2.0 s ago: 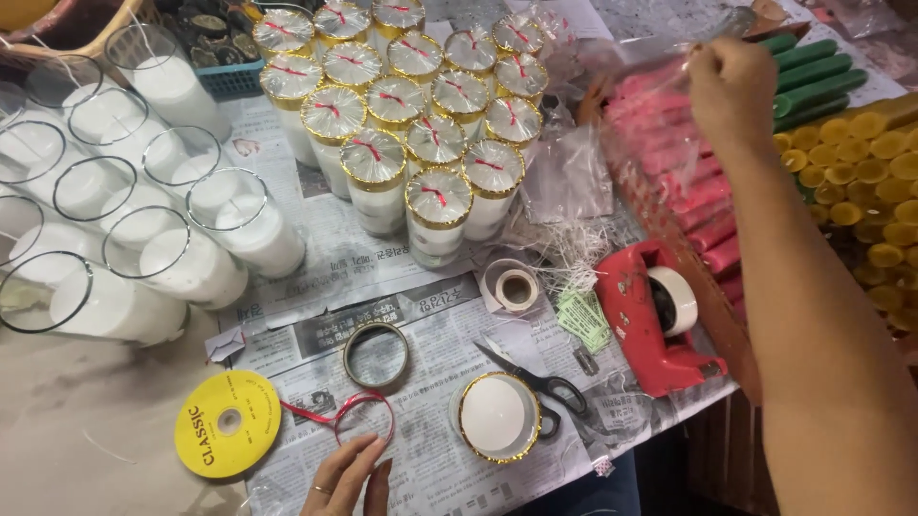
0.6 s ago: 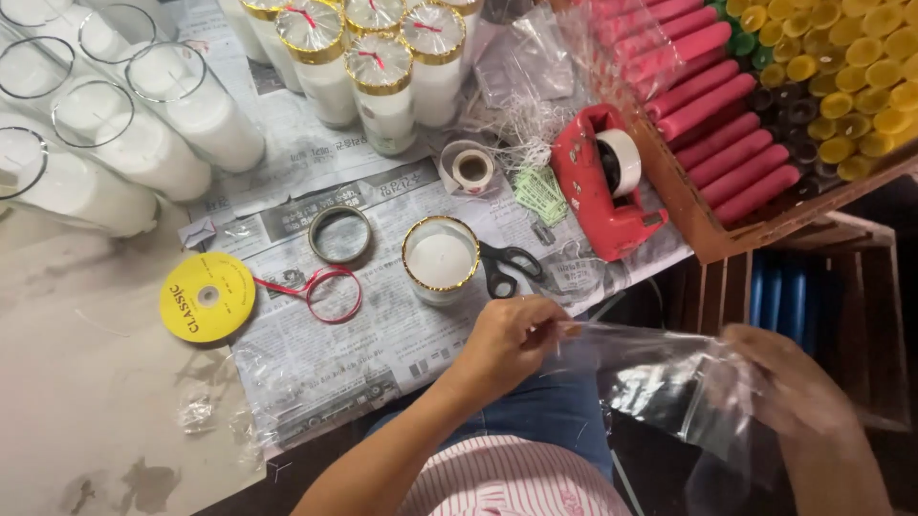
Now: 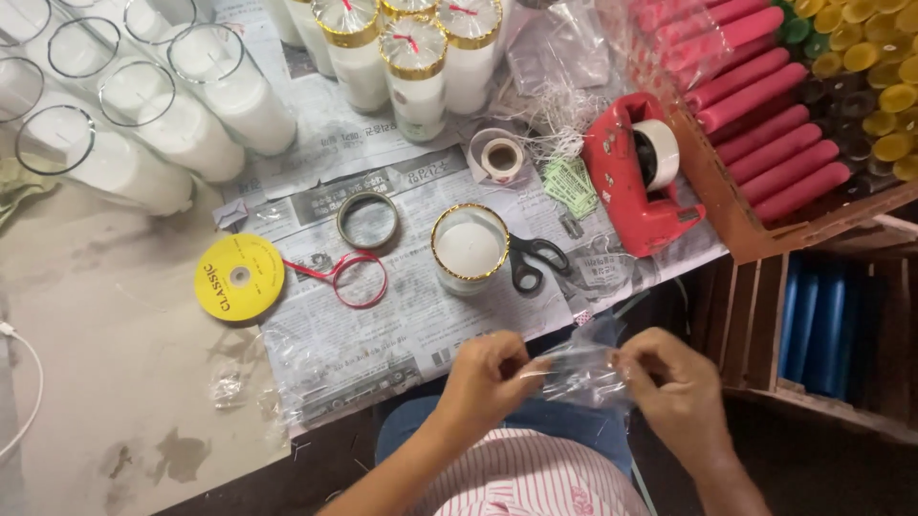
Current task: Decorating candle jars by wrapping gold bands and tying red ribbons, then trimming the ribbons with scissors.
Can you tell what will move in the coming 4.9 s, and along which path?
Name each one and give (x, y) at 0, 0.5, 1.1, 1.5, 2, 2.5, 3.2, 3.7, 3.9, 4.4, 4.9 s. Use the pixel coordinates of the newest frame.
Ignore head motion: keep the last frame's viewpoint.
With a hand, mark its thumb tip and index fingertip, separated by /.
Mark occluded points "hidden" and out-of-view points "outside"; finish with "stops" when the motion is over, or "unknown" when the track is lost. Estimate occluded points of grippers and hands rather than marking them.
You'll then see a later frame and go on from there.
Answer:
glass candle jar with gold band: (469, 249) (469, 249) (469, 249) (469, 249) (469, 249) (464, 245) (558, 225) (481, 275) (458, 265) (434, 237) (434, 237)
clear plastic wrapping bag: (581, 376) (611, 378) (490, 379) (526, 360) (510, 347) (400, 289) (472, 280) (442, 276) (450, 281) (466, 273) (459, 245)
left hand: (549, 362)/(518, 379) (612, 424)/(633, 446) (491, 309)/(462, 327) (552, 411)/(545, 415) (469, 381)/(476, 357) (356, 307)/(373, 274) (442, 300)/(448, 275) (450, 303)/(442, 241) (449, 296)/(451, 232) (423, 266)/(422, 251) (404, 224)/(394, 205)
right hand: (615, 359)/(622, 372) (626, 338)/(611, 353) (489, 466)/(513, 459) (515, 336)/(517, 323) (543, 342)/(533, 307) (455, 292)/(451, 201) (601, 250)/(668, 180) (507, 320)/(550, 253) (473, 300)/(496, 227) (507, 247)/(503, 231) (505, 209)/(503, 204)

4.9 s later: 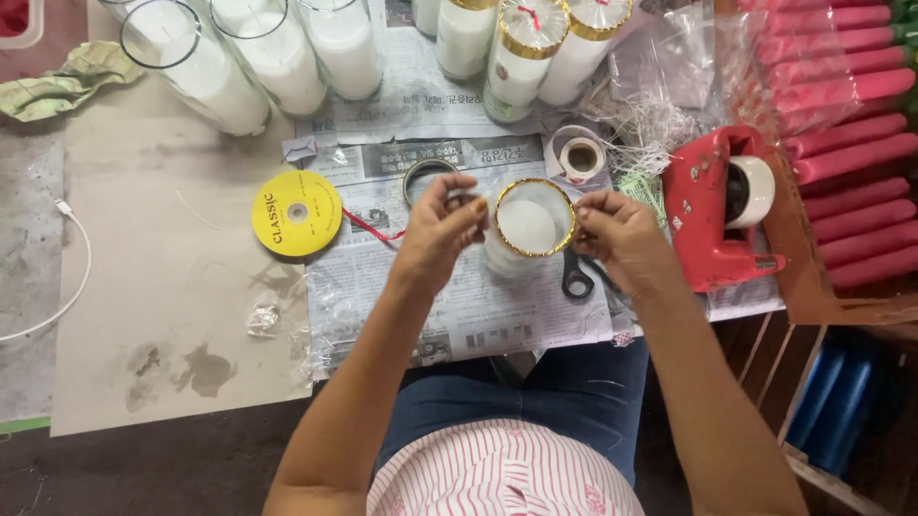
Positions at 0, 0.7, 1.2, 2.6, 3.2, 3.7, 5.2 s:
glass candle jar with gold band: (529, 226) (529, 226) (529, 226) (517, 270) (512, 255) (512, 256) (530, 250)
clear plastic wrapping bag: (526, 238) (523, 220) (561, 191) (512, 259) (487, 257) (490, 260) (517, 252)
left hand: (482, 204)/(472, 182) (493, 236)/(537, 176) (565, 248)/(538, 244) (552, 197)/(537, 237) (375, 223)/(392, 249) (389, 303)/(380, 268) (496, 270)/(496, 241)
right hand: (581, 212)/(578, 207) (583, 270)/(547, 197) (668, 32)/(658, 36) (577, 271)/(572, 269) (622, 254)/(617, 254) (619, 256)/(614, 255) (566, 267)/(567, 238)

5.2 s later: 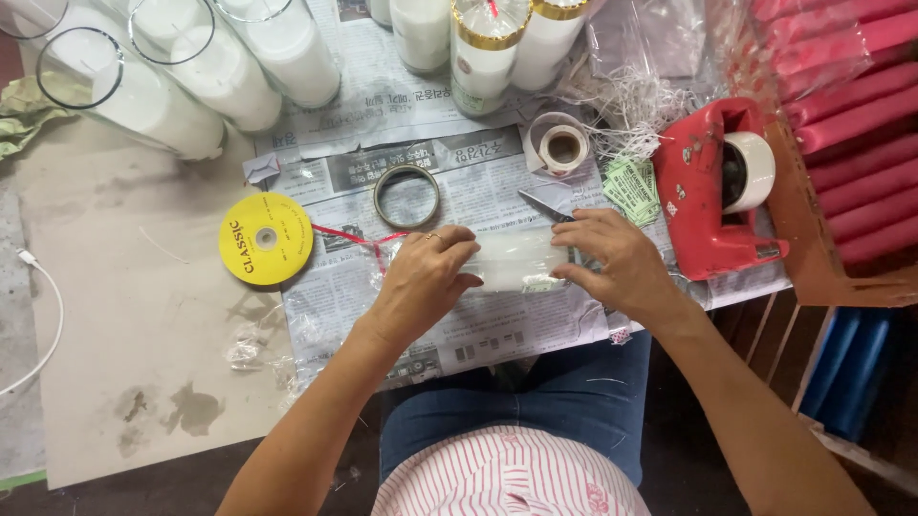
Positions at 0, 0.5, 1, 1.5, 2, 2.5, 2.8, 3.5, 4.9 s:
left hand: (479, 280)/(476, 250) (469, 264)/(460, 271) (466, 255)/(473, 245) (464, 272)/(484, 256) (485, 300)/(487, 258) (485, 303)/(484, 259) (482, 307)/(487, 262) (485, 312)/(481, 263) (473, 304)/(460, 250)
right hand: (552, 272)/(551, 242) (562, 259)/(567, 256) (563, 251)/(574, 254) (730, 236)/(725, 238) (766, 234)/(760, 230) (741, 282)/(738, 284) (645, 296)/(642, 288) (538, 220)/(539, 204) (605, 303)/(601, 296)

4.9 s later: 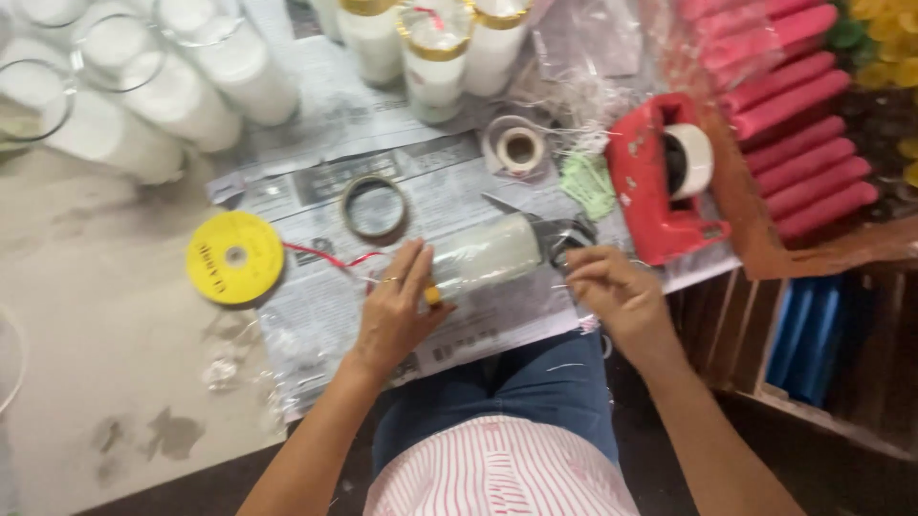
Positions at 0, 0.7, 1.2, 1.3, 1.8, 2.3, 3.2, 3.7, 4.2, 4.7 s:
glass candle jar with gold band: (482, 258) (470, 265) (506, 264) (519, 257) (497, 248) (493, 247) (499, 245) (502, 246) (499, 247) (496, 241)
clear plastic wrapping bag: (473, 261) (464, 267) (503, 267) (517, 260) (497, 253) (491, 253) (499, 250) (501, 251) (499, 252) (494, 247)
left hand: (449, 301)/(430, 249) (453, 302)/(423, 238) (533, 266)/(497, 238) (541, 267)/(496, 240) (481, 286)/(462, 220) (508, 236)/(510, 214) (509, 252)/(506, 234) (506, 251)/(500, 237) (504, 245)/(494, 236) (490, 245)/(494, 238)
right hand: (571, 288)/(568, 282) (437, 234)/(441, 217) (499, 280)/(492, 284) (511, 288)/(505, 288) (469, 279)/(506, 221) (497, 272)/(492, 262) (714, 212)/(715, 207) (725, 261)/(725, 256) (596, 285)/(580, 276) (500, 256)/(510, 241)

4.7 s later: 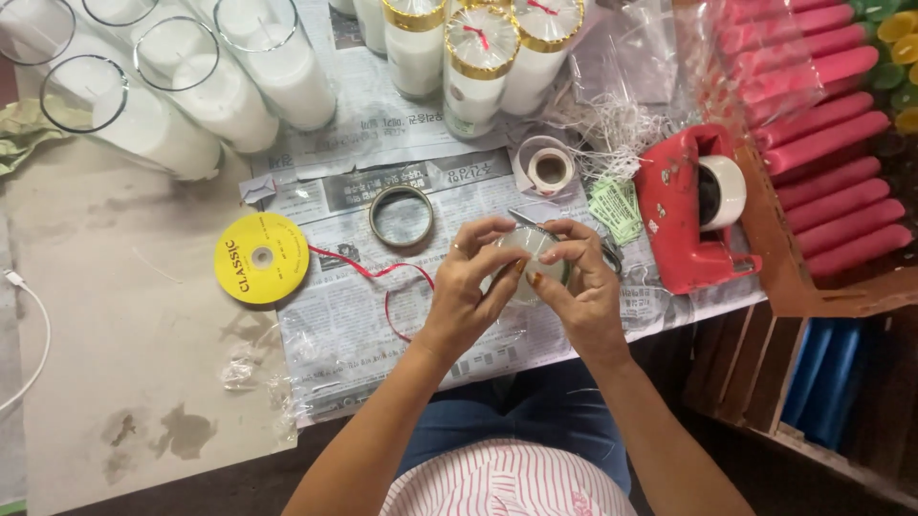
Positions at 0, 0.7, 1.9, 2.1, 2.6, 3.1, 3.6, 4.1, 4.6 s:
glass candle jar with gold band: (528, 261) (526, 268) (531, 274) (520, 274) (522, 281) (546, 275) (529, 267) (542, 269) (518, 275)
clear plastic wrapping bag: (525, 267) (525, 272) (527, 282) (514, 283) (520, 284) (530, 267) (523, 262) (560, 246) (544, 260)
left hand: (522, 265)/(527, 258) (517, 269)/(517, 264) (493, 270)/(492, 242) (457, 288)/(456, 265) (472, 279)/(550, 301) (578, 331)/(539, 243) (551, 312)/(521, 231) (539, 241)/(541, 241) (544, 251)/(543, 260)
right hand: (530, 276)/(540, 262) (722, 214)/(723, 212) (571, 298)/(566, 285) (522, 283)/(530, 270) (503, 251)/(502, 239) (553, 322)/(572, 235) (557, 254)/(571, 263) (506, 300)/(527, 208) (499, 259)/(514, 248)

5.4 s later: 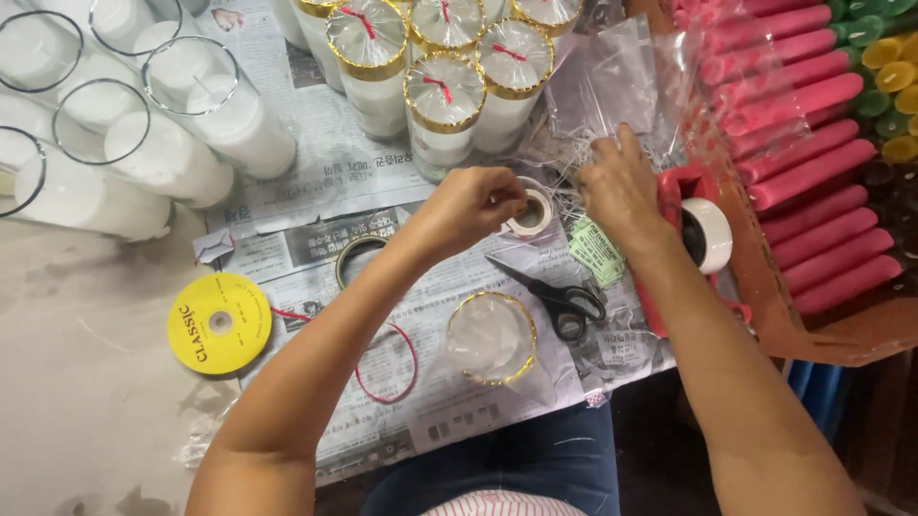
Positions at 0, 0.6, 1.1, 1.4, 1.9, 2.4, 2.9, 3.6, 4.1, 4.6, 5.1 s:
clear plastic wrapping bag: (488, 343) (488, 343) (488, 343) (488, 343) (494, 346) (523, 348) (505, 371) (513, 355) (531, 361) stops
white twist tie: hidden (572, 164) (523, 173) (556, 185) hidden hidden hidden (527, 327) (536, 317) (517, 303) (516, 318)
left hand: (516, 202)/(522, 198) (566, 160)/(565, 161) (503, 177)/(503, 180) (545, 187)/(541, 197) (413, 392)/(428, 260) (508, 347)/(513, 321) (525, 340)/(524, 332) (529, 348)/(526, 338) (527, 336)/(514, 338) (524, 333)/(510, 344) (510, 329)/(503, 343)
right hand: (583, 186)/(583, 185) (576, 171)/(578, 167) (595, 146)/(592, 134) (616, 177)/(573, 222) (563, 383)/(564, 316) (485, 368)/(496, 329) (499, 336)/(507, 344) (533, 337)/(532, 330) (562, 275)/(536, 301) (554, 327)/(540, 315) (527, 315)/(518, 312)

